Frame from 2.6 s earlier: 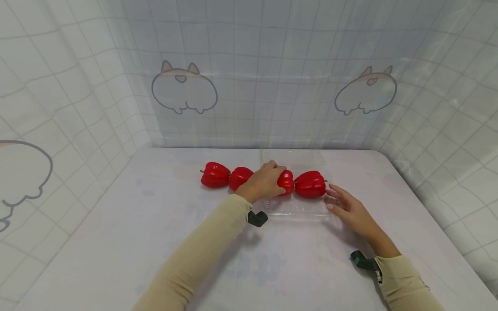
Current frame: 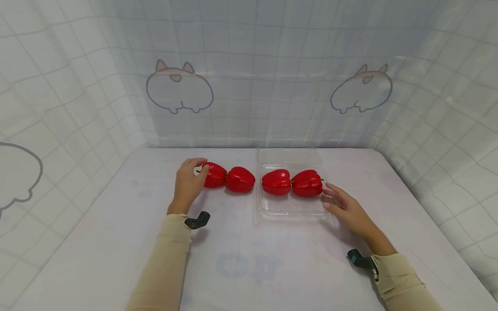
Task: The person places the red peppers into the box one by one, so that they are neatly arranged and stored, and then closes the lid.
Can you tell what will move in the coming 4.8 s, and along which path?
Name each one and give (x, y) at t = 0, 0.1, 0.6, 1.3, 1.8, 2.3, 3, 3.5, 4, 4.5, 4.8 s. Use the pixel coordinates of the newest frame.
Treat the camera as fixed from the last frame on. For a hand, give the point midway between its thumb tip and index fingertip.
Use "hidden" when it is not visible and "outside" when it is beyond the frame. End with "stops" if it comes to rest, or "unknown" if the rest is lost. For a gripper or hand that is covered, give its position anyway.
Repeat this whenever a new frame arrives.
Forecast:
red bell pepper: (213, 175) (213, 175) (213, 175) (212, 175) (213, 175) (211, 174) (210, 171) (212, 174) (217, 174) (229, 172) (236, 174)
left hand: (199, 163) (197, 163) (194, 166) (197, 169) (199, 170) (196, 168) (193, 164) (196, 168) (201, 166) (217, 164) (225, 168)

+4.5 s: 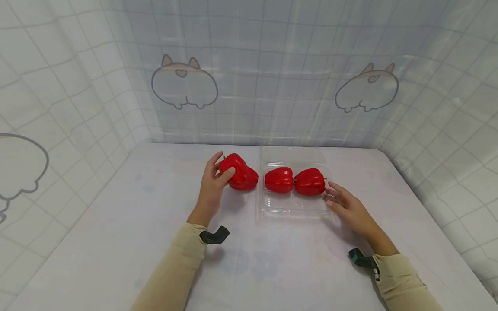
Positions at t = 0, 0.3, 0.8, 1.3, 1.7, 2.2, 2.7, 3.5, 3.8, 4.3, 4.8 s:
red bell pepper: (233, 168) (239, 171) (247, 176) (254, 178) (259, 180) (268, 179) (277, 180) (279, 177) (279, 175) (279, 173) (286, 177)
left hand: (220, 161) (228, 165) (236, 170) (245, 171) (250, 172) (258, 173) (266, 173) (267, 168) (267, 167) (270, 166) (285, 175)

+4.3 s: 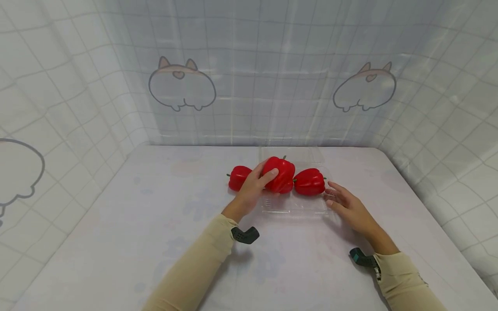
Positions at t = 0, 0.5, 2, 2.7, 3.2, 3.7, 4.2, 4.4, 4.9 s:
red bell pepper: (279, 174) (286, 177) (307, 193) (311, 195) (312, 196) (314, 197) stops
left hand: (270, 166) (285, 176) (301, 192) (304, 195) (306, 195) (309, 195) (310, 198) stops

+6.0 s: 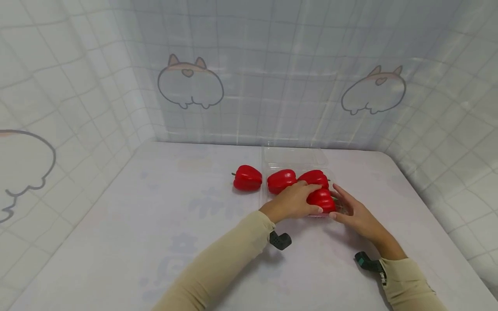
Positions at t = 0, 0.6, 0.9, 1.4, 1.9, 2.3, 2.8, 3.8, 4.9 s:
left hand: (316, 202) (314, 201) (314, 201) (316, 201) (314, 202) (309, 199) (294, 191) (234, 168) (235, 174)

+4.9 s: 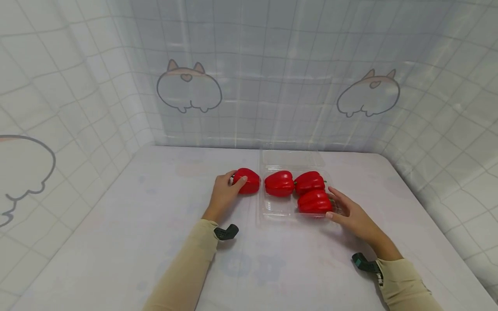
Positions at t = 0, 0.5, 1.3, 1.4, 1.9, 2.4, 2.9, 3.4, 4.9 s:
red bell pepper: (246, 181) (245, 181) (238, 172) (237, 171) (239, 172) (241, 173) (243, 175) (245, 174) (266, 181)
left hand: (233, 176) (230, 176) (221, 167) (220, 165) (222, 166) (227, 166) (232, 167) (234, 166) (259, 174)

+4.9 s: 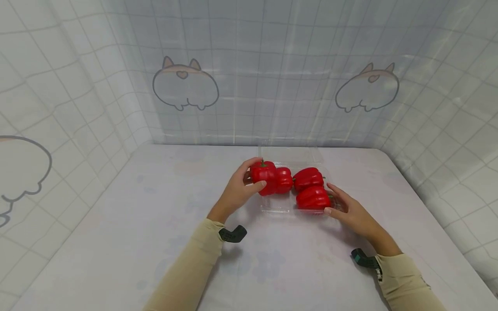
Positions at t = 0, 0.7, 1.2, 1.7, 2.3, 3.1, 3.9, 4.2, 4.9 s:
red bell pepper: (264, 178) (270, 179) (274, 181) (278, 184) (281, 192) (281, 195) stops
left hand: (257, 172) (263, 176) (266, 179) (272, 185) (277, 193) (279, 197) stops

